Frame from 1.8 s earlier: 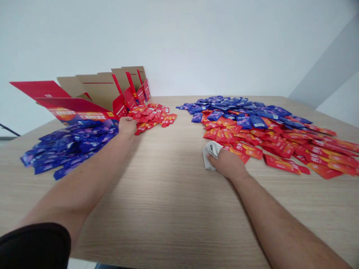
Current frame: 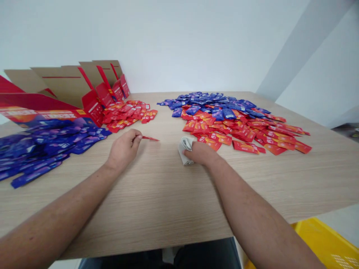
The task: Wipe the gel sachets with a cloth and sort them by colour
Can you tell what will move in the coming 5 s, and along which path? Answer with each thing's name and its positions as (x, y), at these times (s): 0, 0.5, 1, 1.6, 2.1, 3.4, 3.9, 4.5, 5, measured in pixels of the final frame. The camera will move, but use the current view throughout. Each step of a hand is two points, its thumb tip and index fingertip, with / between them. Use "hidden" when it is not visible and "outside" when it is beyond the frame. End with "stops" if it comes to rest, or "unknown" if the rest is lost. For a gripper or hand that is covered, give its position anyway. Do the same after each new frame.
folded white cloth: (186, 149) (189, 145) (172, 153) (169, 160) (175, 157) (193, 145) (196, 137) (188, 142) (181, 149)
red gel sachet: (150, 138) (161, 153) (163, 162) (160, 166) (163, 157) (174, 160) (177, 163) (174, 167) (168, 159)
left hand: (141, 137)/(142, 138) (150, 153)/(147, 157) (165, 159)/(165, 159) (160, 158)/(158, 158) (159, 157)/(157, 157) (160, 160)/(158, 159) (158, 161)/(161, 160) (161, 160)/(160, 153) (160, 158)/(157, 157)
right hand: (185, 152)/(189, 150) (187, 148)/(190, 145) (168, 156)/(174, 153) (170, 156)/(175, 153) (175, 157)/(179, 155) (187, 148)/(193, 145) (191, 138)/(195, 131) (183, 145)/(184, 139) (178, 152)/(185, 149)

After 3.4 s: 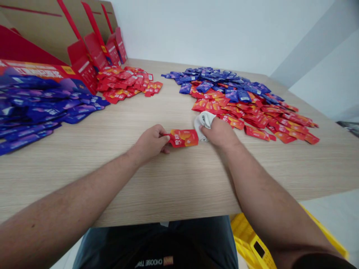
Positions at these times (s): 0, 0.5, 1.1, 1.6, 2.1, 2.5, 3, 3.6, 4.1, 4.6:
folded white cloth: (203, 125) (209, 116) (201, 120) (190, 128) (200, 126) (201, 125) (197, 123) (195, 125) (195, 128) (193, 128)
red gel sachet: (183, 138) (187, 142) (183, 146) (177, 137) (180, 136) (182, 137) (181, 137) (178, 135) (127, 85) hidden
left hand: (169, 138)/(166, 136) (167, 138)/(170, 138) (170, 138)/(169, 130) (168, 135)/(165, 134) (170, 135)/(164, 134) (171, 135)/(165, 135) (171, 136)/(165, 136) (170, 134)/(162, 134) (112, 87)/(104, 86) unknown
right hand: (197, 127)/(202, 125) (204, 116)/(208, 110) (196, 123)/(197, 116) (188, 130)/(193, 129) (192, 128)/(197, 126) (193, 128)/(197, 126) (190, 127)/(192, 122) (191, 130)/(195, 128) (193, 129)/(197, 131) (191, 128)/(197, 131)

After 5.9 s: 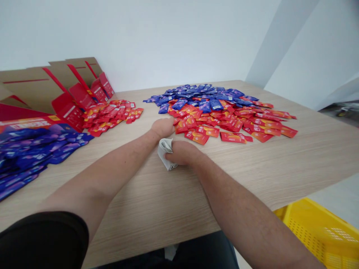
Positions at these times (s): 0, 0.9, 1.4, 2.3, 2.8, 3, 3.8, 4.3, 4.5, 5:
folded white cloth: (167, 152) (169, 151) (160, 160) (164, 157) (166, 157) (166, 155) (165, 152) (168, 147) (158, 159) (171, 150)
red gel sachet: (176, 122) (141, 173) (147, 175) (150, 164) (151, 162) (150, 162) (151, 166) (153, 164) (148, 169) (153, 163)
left hand: (174, 126)/(171, 124) (125, 163)/(134, 152) (143, 193)/(136, 179) (145, 170)/(145, 160) (139, 167)/(138, 168) (141, 166)/(138, 168) stops
right hand: (167, 156)/(167, 151) (167, 155)/(171, 150) (158, 165)/(159, 161) (160, 162)/(160, 158) (160, 162)/(160, 157) (161, 158)/(161, 154) (160, 155)/(166, 151) (159, 154)/(164, 149) (157, 159)/(162, 155) (165, 155)/(170, 151)

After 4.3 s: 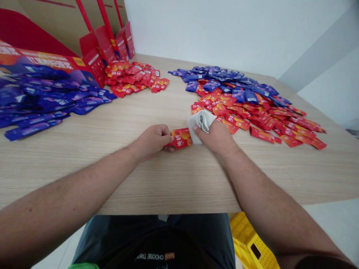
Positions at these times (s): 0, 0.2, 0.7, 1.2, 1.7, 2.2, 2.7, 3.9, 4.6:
folded white cloth: (200, 126) (187, 135) (201, 129) (206, 121) (200, 125) (190, 135) (200, 130) (205, 129) (216, 116)
red gel sachet: (181, 138) (176, 142) (181, 137) (181, 138) (181, 142) (179, 144) (183, 142) (184, 141) (184, 129)
left hand: (175, 139)/(169, 138) (175, 141)/(169, 139) (172, 139)/(167, 138) (173, 142)/(167, 139) (172, 144)/(168, 141) (172, 145)/(168, 142) (172, 144)/(168, 142) (172, 141)/(168, 139) (166, 129)/(167, 129)
right hand: (191, 130)/(194, 127) (187, 135)/(190, 133) (195, 133)/(198, 130) (199, 125)/(200, 122) (196, 126)/(197, 124) (192, 133)/(195, 132) (193, 131)/(198, 130) (200, 131)/(203, 129) (209, 117)/(213, 114)

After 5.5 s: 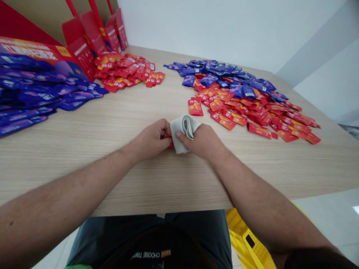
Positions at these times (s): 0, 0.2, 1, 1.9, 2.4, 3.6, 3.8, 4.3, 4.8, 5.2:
folded white cloth: (183, 132) (200, 122) (200, 122) (196, 126) (193, 127) (192, 133) (193, 134) (196, 124) (199, 121) (200, 121)
red gel sachet: (171, 143) (184, 138) (181, 138) (149, 109) (114, 59) hidden hidden hidden hidden hidden
red gel sachet: (195, 107) (195, 107) (195, 107) (195, 107) (195, 107) (193, 115) (182, 120) (177, 121) (178, 122) (177, 126)
left hand: (170, 141)/(169, 135) (170, 141)/(169, 134) (165, 139)/(167, 134) (137, 102)/(140, 103) (106, 63)/(99, 49) (195, 121)/(194, 112) (178, 120)/(179, 112) (164, 115)/(167, 110) (162, 123)/(166, 117) (163, 130)/(165, 121)
right hand: (182, 131)/(185, 130) (191, 126)/(195, 126) (192, 126)/(194, 124) (193, 125)/(197, 129) (191, 126)/(196, 129) (193, 137)/(192, 133) (193, 138)/(192, 135) (193, 124)/(193, 123) (194, 121)/(192, 119) (195, 120)/(193, 117)

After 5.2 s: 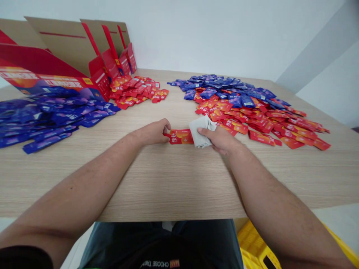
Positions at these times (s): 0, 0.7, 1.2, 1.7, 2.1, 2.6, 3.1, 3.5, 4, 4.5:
folded white cloth: (202, 131) (202, 130) (213, 125) (205, 126) (204, 127) (190, 136) (226, 115) (214, 121) (210, 124) (195, 137)
red gel sachet: (181, 137) (185, 135) (193, 137) (189, 136) (188, 138) (181, 141) (193, 129) (191, 130) (196, 141) (185, 144)
left hand: (167, 140)/(169, 132) (176, 138)/(174, 138) (182, 138)/(181, 140) (180, 135)/(179, 135) (181, 139)/(178, 136) (181, 141)/(179, 138) (181, 133)/(183, 133) (179, 135)/(182, 134) (183, 141)/(184, 139) (182, 142)/(184, 140)
right hand: (197, 130)/(195, 128) (196, 130)/(197, 129) (206, 127)/(209, 125) (199, 129)/(201, 126) (198, 130)/(201, 127) (193, 134)/(197, 132) (219, 116)/(224, 112) (207, 122)/(211, 117) (203, 127)/(207, 125) (197, 134)/(201, 132)

